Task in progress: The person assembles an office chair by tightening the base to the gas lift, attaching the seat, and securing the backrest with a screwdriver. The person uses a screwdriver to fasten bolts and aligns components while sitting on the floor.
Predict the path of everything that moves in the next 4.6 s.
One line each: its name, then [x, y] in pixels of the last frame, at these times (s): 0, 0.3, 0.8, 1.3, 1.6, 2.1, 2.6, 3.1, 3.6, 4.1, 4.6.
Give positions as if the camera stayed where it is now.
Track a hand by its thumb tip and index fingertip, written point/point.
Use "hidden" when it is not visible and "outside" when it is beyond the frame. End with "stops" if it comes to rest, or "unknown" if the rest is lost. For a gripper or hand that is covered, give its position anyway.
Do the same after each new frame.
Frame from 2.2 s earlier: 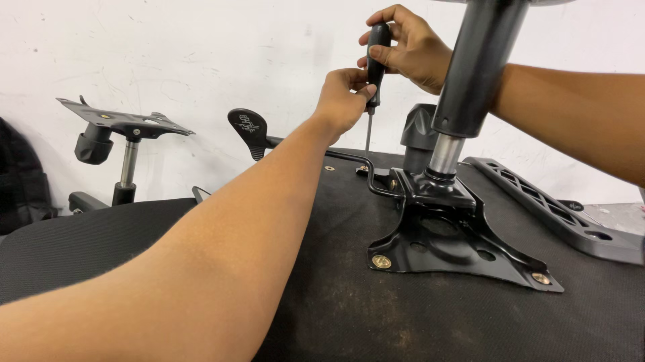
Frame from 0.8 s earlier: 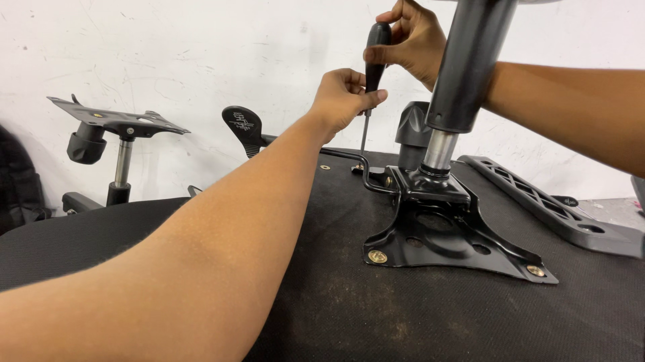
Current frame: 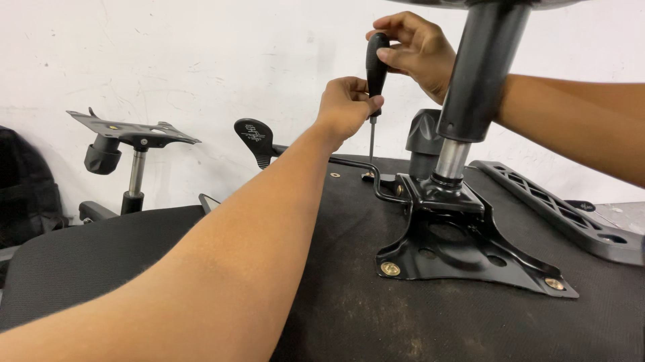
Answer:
left hand: [380, 100]/[375, 94] [385, 97]/[373, 87] [378, 95]/[379, 86] [377, 94]/[376, 91] [391, 96]/[380, 90] [385, 93]/[379, 87] [379, 88]/[383, 92] [386, 96]/[379, 94] [387, 98]/[375, 91] [383, 104]/[377, 99] [383, 104]/[380, 106]
right hand: [381, 54]/[379, 30] [374, 68]/[383, 37] [374, 61]/[375, 36] [377, 55]/[370, 34] [377, 63]/[388, 41] [372, 61]/[377, 37] [372, 58]/[375, 29] [382, 57]/[375, 36] [380, 54]/[395, 17] [378, 57]/[389, 26] [381, 60]/[389, 29]

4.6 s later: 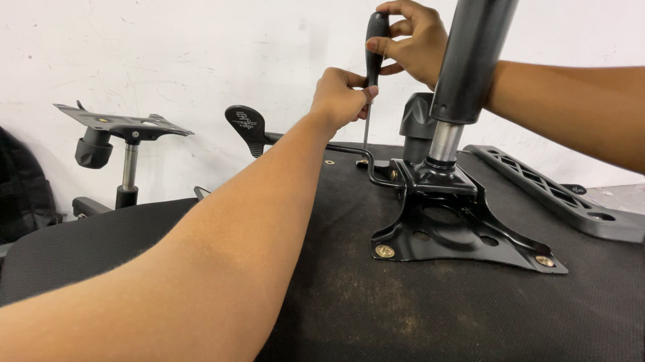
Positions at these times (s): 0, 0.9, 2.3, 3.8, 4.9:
left hand: [376, 89]/[373, 91] [380, 90]/[372, 93] [372, 91]/[367, 70] [378, 89]/[365, 78] [384, 90]/[372, 75]
right hand: [372, 43]/[380, 11] [373, 48]/[384, 17] [367, 42]/[378, 18] [365, 24]/[378, 19] [364, 43]/[380, 20]

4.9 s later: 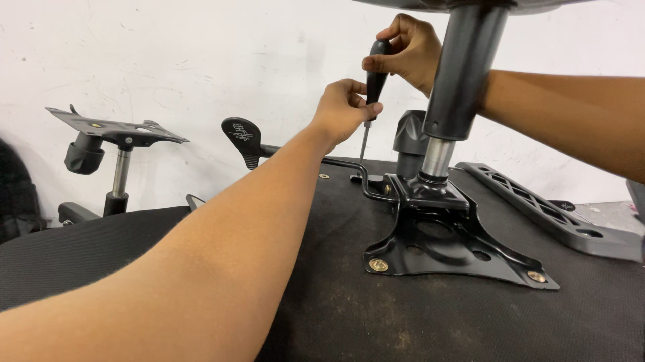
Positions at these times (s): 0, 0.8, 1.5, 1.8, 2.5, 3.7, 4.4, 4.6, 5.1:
black-handled screwdriver: [373, 95] [368, 93] [371, 94] [394, 91] [500, 119] [598, 147] outside outside outside
office chair with grey seat, armrests and wheeled base: [429, 244] [429, 244] [429, 244] [429, 244] [429, 244] [419, 254] [422, 281] [419, 280] [424, 267]
left hand: [382, 108]/[371, 93] [377, 103]/[367, 98] [374, 103]/[378, 99] [381, 96]/[374, 86] [431, 95]/[441, 123] [475, 194]/[470, 181] [454, 223]/[442, 178] [359, 184]/[353, 170] [203, 265]/[185, 291]
right hand: [365, 63]/[380, 42] [363, 59]/[372, 41] [368, 56]/[382, 42] [408, 45]/[416, 44] [561, 92]/[538, 110] [579, 156]/[571, 133] [556, 277]/[566, 272] [559, 280]/[565, 279] [557, 276]/[574, 273]

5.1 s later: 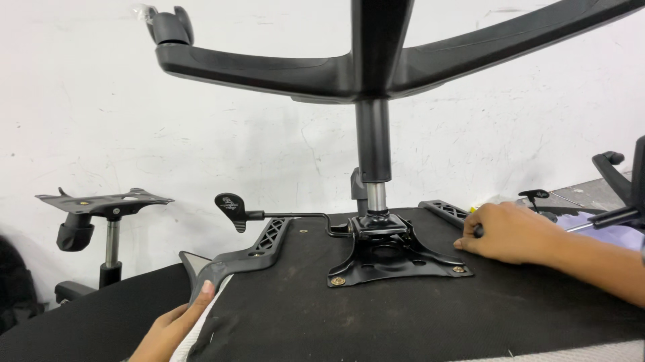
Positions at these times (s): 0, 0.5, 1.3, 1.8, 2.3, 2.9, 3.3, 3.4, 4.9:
black-handled screwdriver: [534, 230] [567, 223] hidden hidden hidden hidden hidden hidden hidden
office chair with grey seat, armrests and wheeled base: [391, 263] [393, 264] [393, 231] [379, 222] [383, 222] [385, 224] [370, 215] [366, 215] [370, 209]
left hand: [202, 291]/[191, 318] [210, 340]/[192, 314] [180, 351]/[174, 334] [191, 279]/[191, 280] [226, 236]/[226, 247] [265, 185]/[259, 202] [238, 163]/[233, 154] [230, 174]/[222, 160] [238, 192]/[229, 210]
right hand: [457, 250]/[475, 246] [508, 213]/[530, 235] [554, 265]/[564, 289] [559, 269]/[569, 292] [558, 252]/[567, 272] [571, 162]/[571, 180] [528, 138]/[513, 149] [514, 135]/[495, 147] [494, 140]/[493, 151]

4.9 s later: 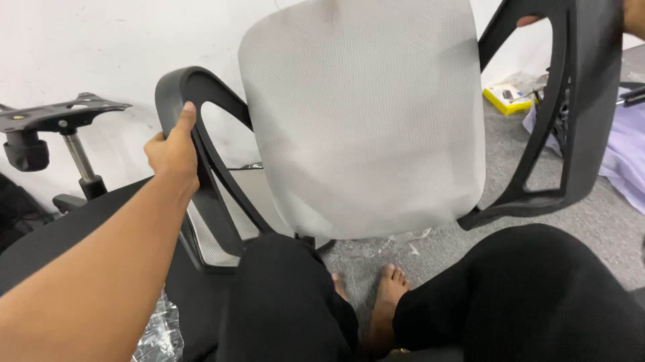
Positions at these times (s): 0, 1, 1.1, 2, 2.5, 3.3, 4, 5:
black-handled screwdriver: hidden hidden hidden [617, 101] [590, 99] [640, 150] outside [466, 193]
office chair with grey seat, armrests and wheeled base: [368, 121] [402, 139] [399, 143] [395, 126] [394, 117] [416, 146] [437, 163] [449, 149]
left hand: [189, 113]/[186, 136] [252, 20]/[232, 45] [265, 47]/[238, 56] [303, 97]/[251, 97] [304, 80]/[262, 79] [319, 108]/[292, 112] [342, 119]/[302, 121] [339, 116]/[293, 116]
right hand: [553, 5]/[543, 25] outside [585, 8]/[631, 8] [559, 43]/[569, 55] [546, 25]/[554, 44] [598, 59]/[597, 86] outside [373, 159]/[377, 139]

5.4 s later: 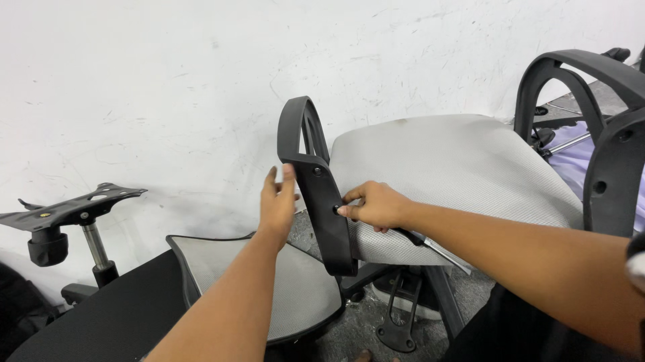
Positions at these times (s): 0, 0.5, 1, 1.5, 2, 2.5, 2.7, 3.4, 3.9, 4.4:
black-handled screwdriver: [421, 241] [395, 234] [335, 258] [327, 278] [300, 252] [310, 224] [308, 191] [470, 77] outside outside
mesh backrest with black slatted frame: [277, 290] [263, 289] [263, 280] [260, 280] [258, 277] [251, 255] [219, 223] [267, 29] outside outside
left hand: [290, 170]/[275, 175] [230, 271]/[204, 281] [223, 280]/[192, 299] [227, 291]/[215, 302] [259, 254]/[254, 253] [273, 244]/[260, 220] [259, 198]/[265, 191] [155, 150]/[170, 184] [247, 66]/[235, 111] [324, 63]/[292, 88]
right hand: [339, 213]/[347, 203] [338, 182]/[348, 191] [268, 230]/[269, 217] [260, 261]/[265, 254] [217, 245]/[248, 246] [248, 212]/[262, 206] [242, 177]/[255, 173] outside outside outside

